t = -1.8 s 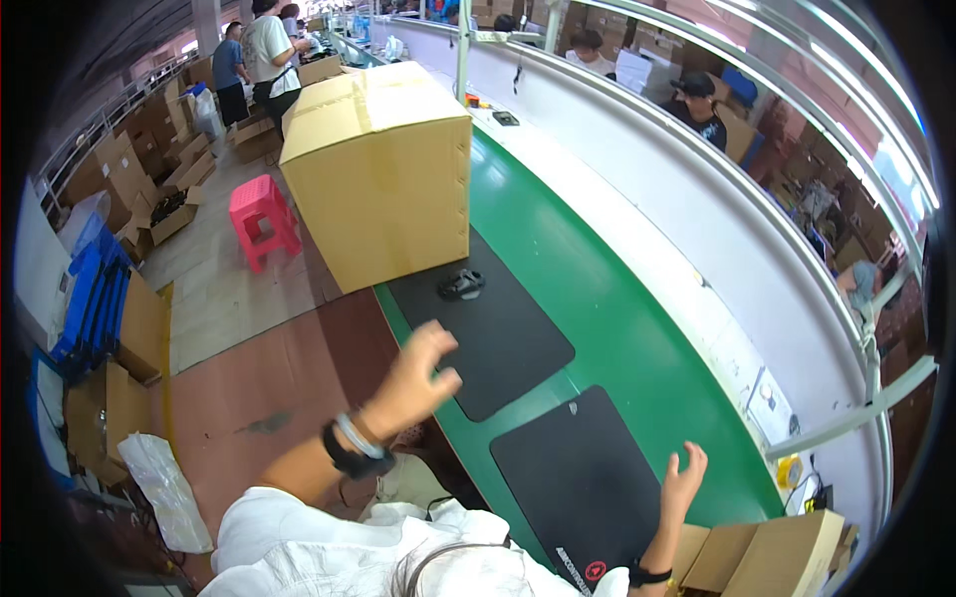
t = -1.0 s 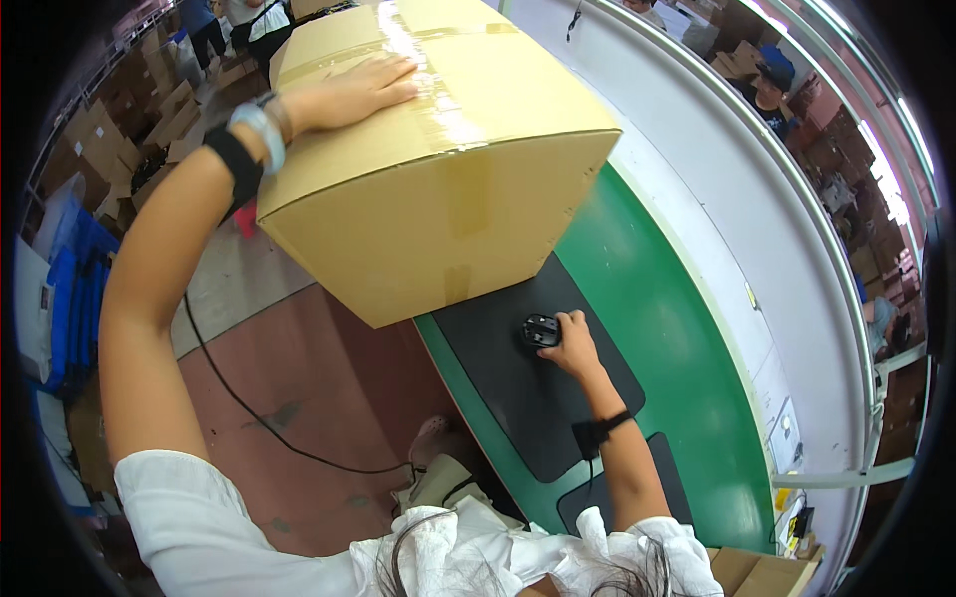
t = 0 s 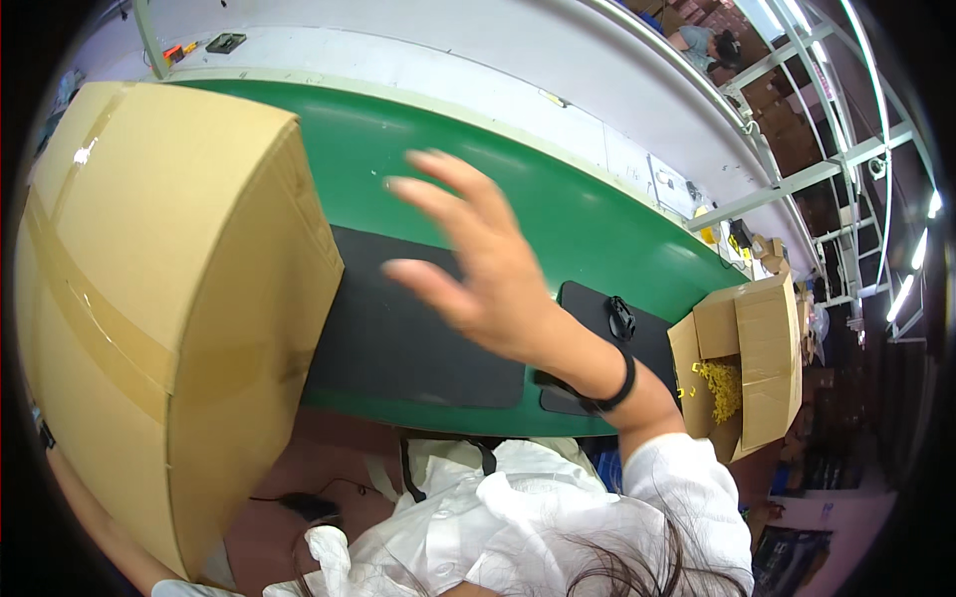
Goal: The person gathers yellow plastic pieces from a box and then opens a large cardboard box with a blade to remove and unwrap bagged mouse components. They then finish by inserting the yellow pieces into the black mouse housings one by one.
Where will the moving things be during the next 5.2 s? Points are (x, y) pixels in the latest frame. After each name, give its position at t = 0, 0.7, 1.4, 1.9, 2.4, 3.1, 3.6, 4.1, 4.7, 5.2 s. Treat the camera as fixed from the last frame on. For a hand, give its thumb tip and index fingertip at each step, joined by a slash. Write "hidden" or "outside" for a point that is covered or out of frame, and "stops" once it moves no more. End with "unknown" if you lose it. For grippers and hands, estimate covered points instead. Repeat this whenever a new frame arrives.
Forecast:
large taped cardboard box: (172, 313) (195, 278) (472, 358) (489, 343) stops
small blade with yellowish handle: (556, 100) (556, 100) (556, 100) (556, 100) (538, 100) (516, 100) (602, 203) (622, 290) (670, 348) (673, 361)
right hand: (404, 277)/(411, 193) (341, 381)/(295, 281) (468, 357)/(463, 323) (627, 289)/(624, 275) (624, 343)/(630, 327) (619, 354)/(625, 334) (621, 323)/(630, 315) (591, 434)/(597, 422) (643, 353)/(642, 340) (640, 365)/(646, 354)

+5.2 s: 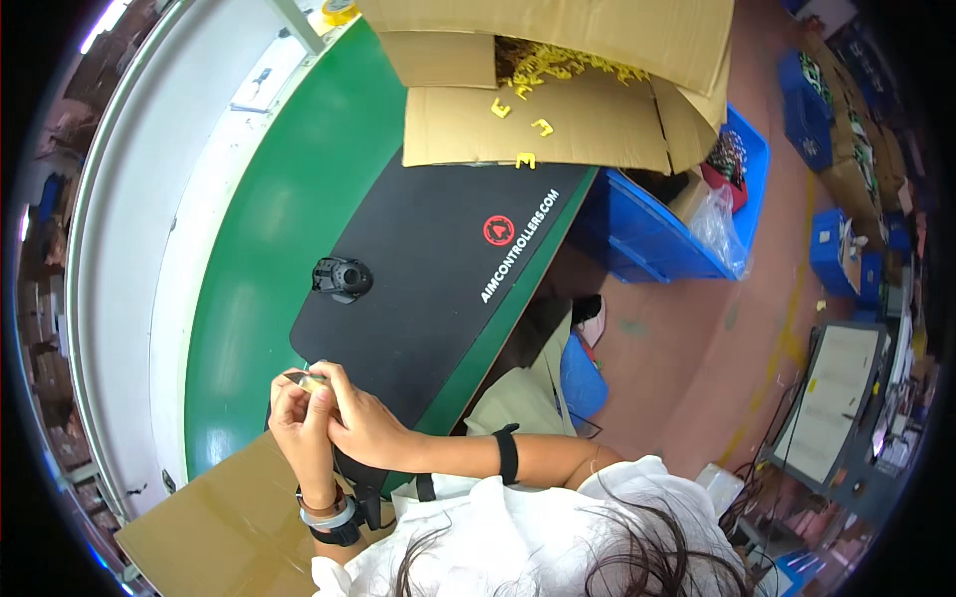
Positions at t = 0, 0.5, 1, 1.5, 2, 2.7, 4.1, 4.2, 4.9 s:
large taped cardboard box: (232, 530) (232, 530) (232, 530) (265, 579) (266, 582) (245, 577) (229, 566) stops
small blade with yellowish handle: (306, 379) (239, 448) (213, 533) (229, 563) (268, 548) (272, 512) (182, 589) (180, 588) (142, 556)
left hand: (318, 389)/(318, 393) (218, 507)/(185, 495) outside outside outside outside outside outside outside
right hand: (319, 405)/(317, 373) (248, 439)/(255, 438) (216, 550)/(218, 546) (230, 572)/(219, 567) (267, 556)/(252, 556) (268, 512)/(264, 510) (171, 577)/(172, 577) (168, 576)/(170, 576) (137, 545)/(134, 538)

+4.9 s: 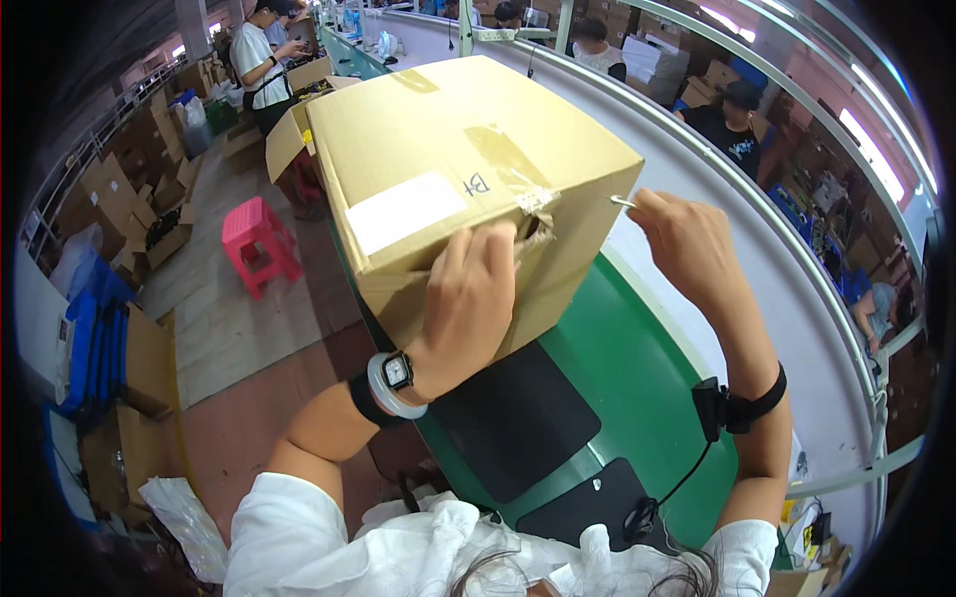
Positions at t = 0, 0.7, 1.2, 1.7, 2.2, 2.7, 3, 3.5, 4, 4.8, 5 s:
large taped cardboard box: (471, 209) (478, 217) (479, 220) (480, 223) (477, 233) (490, 226) (472, 218) (458, 220) (498, 182) (473, 234) (445, 234)
small blade with yellowish handle: (623, 201) (578, 176) (557, 198) (570, 303) hidden hidden hidden hidden (493, 338) (718, 388) (732, 323)
left hand: (516, 260)/(510, 243) (542, 341)/(502, 316) (555, 320)/(510, 315) (538, 346)/(519, 313) (453, 291)/(482, 268) (528, 300)/(543, 279) (484, 352)/(477, 342) (457, 358)/(451, 339) (485, 276)/(486, 258) (472, 357)/(470, 340) (471, 366)/(464, 357)
right hand: (637, 212)/(644, 217) (607, 194)/(606, 195) (611, 208)/(599, 209) (533, 307)/(583, 283) (608, 359)/(614, 329) (642, 339)/(653, 314) (640, 332)/(649, 325) (585, 408)/(590, 407) (505, 348)/(499, 352) (713, 375)/(714, 378) (647, 432)/(648, 422)

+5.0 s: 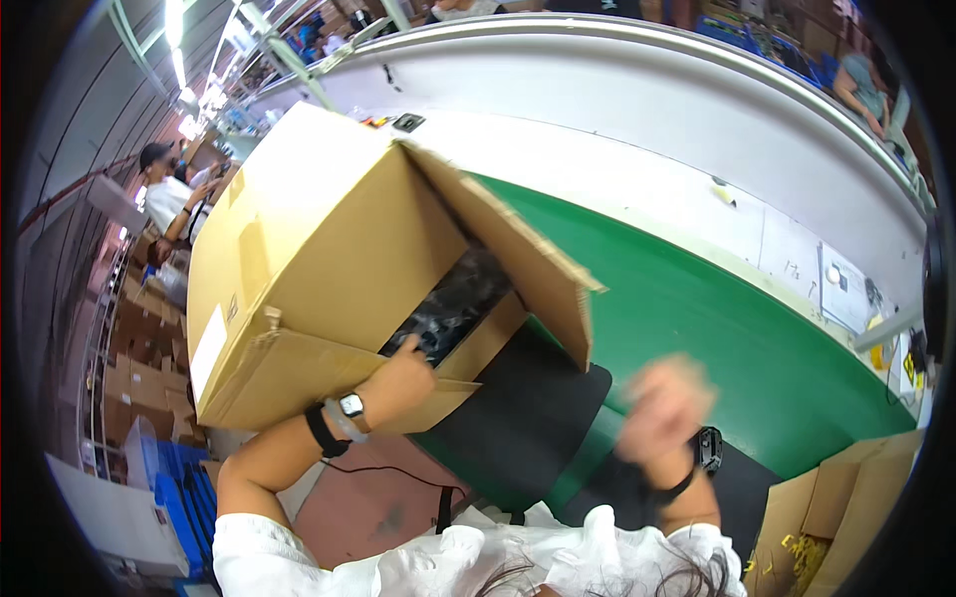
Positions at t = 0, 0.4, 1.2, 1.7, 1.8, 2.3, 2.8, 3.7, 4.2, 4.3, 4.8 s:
large taped cardboard box: (358, 276) (384, 281) (387, 297) (387, 309) (372, 317) (373, 332) (382, 313) stops
black mouse housing supplied in a bag: hidden hidden hidden hidden hidden hidden hidden (470, 450) (525, 435) (525, 442) (488, 451)
black mouse housing supplied in a bag: hidden hidden hidden hidden (531, 472) (531, 472) (572, 520) hidden hidden hidden hidden
left hand: (427, 389)/(418, 383) (450, 452)/(438, 449) (443, 493)/(436, 485) (445, 506)/(447, 499) (452, 504)/(454, 497) (460, 497)/(453, 490) (527, 479)/(532, 456) (482, 469)/(481, 464) (524, 435)/(522, 426) (526, 435)/(523, 430) (497, 447)/(497, 445)
right hand: (627, 395)/(625, 382) (463, 378)/(446, 360) (545, 397)/(548, 369) (545, 287)/(547, 281) (537, 280)/(538, 271) (627, 395)/(632, 373) (576, 501)/(573, 484) (544, 506)/(533, 484) (598, 488)/(589, 471) (604, 483)/(596, 465) (523, 512)/(508, 489)

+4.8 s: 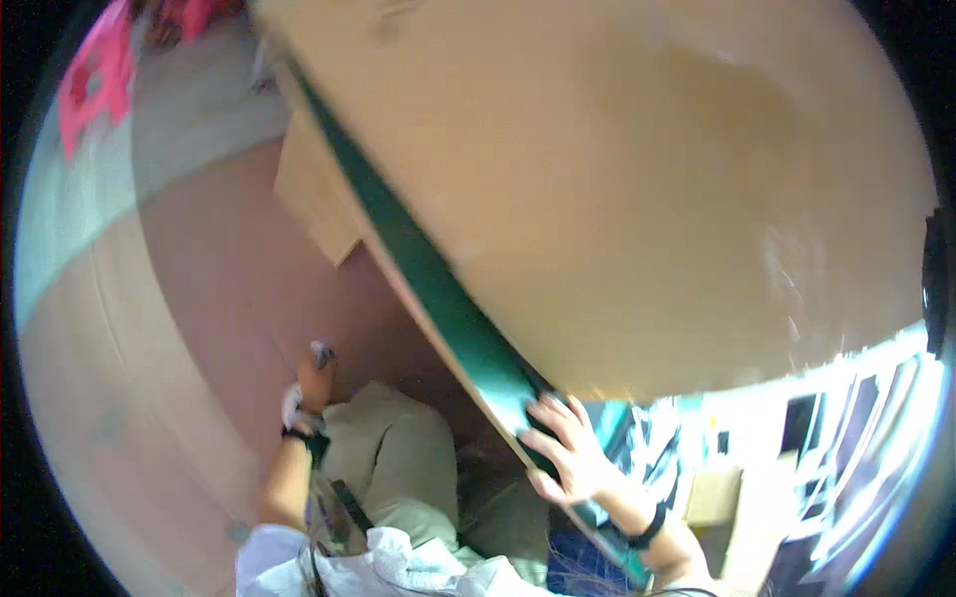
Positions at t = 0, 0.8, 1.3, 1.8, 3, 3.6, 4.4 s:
black mouse housing supplied in a bag: hidden (675, 420) (690, 419) (692, 433) (735, 445) (740, 457) (740, 457)
black mouse housing supplied in a bag: (681, 483) (681, 483) (681, 483) (681, 483) (681, 483) (681, 483) (715, 475)
black mouse housing supplied in a bag: hidden hidden hidden (627, 345) (646, 369) (651, 385) (691, 426)
black mouse housing supplied in a bag: (320, 357) (667, 441) stops
bunch of empty clear plastic bags: hidden hidden hidden hidden hidden (696, 450) (715, 497)
left hand: (343, 355)/(339, 353) (663, 388)/(664, 344) (580, 344)/(606, 310) (624, 364)/(623, 337) (645, 370)/(674, 356) (647, 413)/(669, 366) (720, 417)/(717, 415)
right hand: (540, 470)/(532, 428) (664, 404)/(661, 389) (680, 402)/(671, 401) (686, 426)/(686, 422) (696, 470)/(698, 467) (688, 453)/(701, 438) (724, 479)/(726, 476)

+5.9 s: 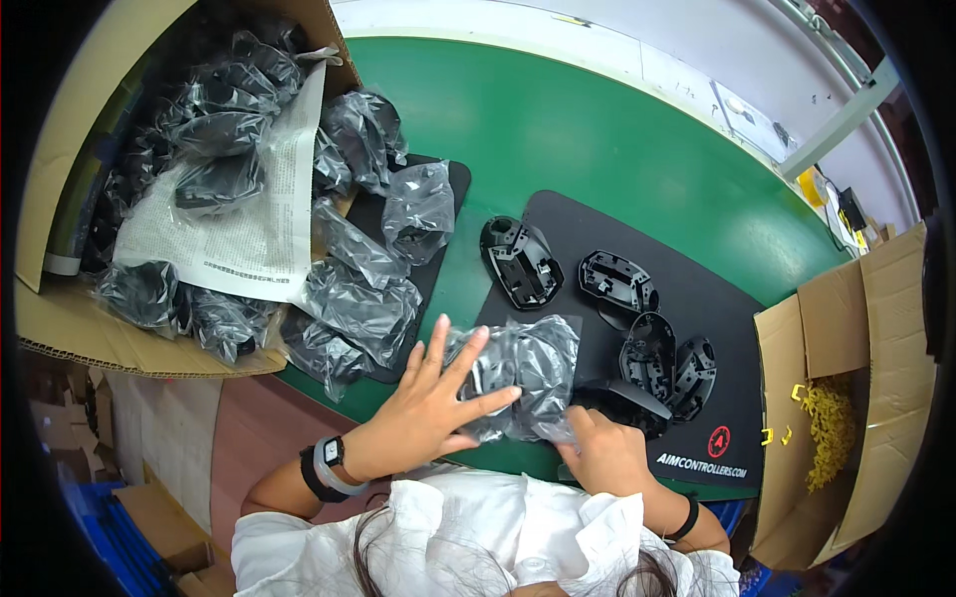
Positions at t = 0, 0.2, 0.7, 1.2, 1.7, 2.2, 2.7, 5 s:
black mouse housing supplied in a bag: (542, 373) (566, 372) (614, 349) (640, 344) (677, 336) stops
black mouse housing supplied in a bag: (485, 381) (484, 364) (524, 405) (533, 441) (543, 441) stops
black mouse housing supplied in a bag: (418, 213) (418, 213) (418, 213) (418, 213) (418, 213) (460, 260) (478, 344) (501, 363)
bunch of empty clear plastic bags: (568, 433) (618, 430) (655, 377) (678, 366) (640, 395) (537, 404) (554, 392) (611, 387)
left hand: (471, 440)/(515, 394) (488, 439)/(515, 412) (539, 361)/(530, 338) (607, 375)/(602, 367) (589, 352)/(591, 331) (473, 193)/(459, 191) (514, 262)/(502, 259) (441, 195)/(440, 194)
right hand: (555, 444)/(575, 424) (622, 418)/(622, 407) (620, 401)/(611, 370) (683, 366)/(683, 348) (649, 348)/(653, 365) (500, 437)/(500, 348) (579, 415)/(582, 397) (605, 397)/(608, 384)

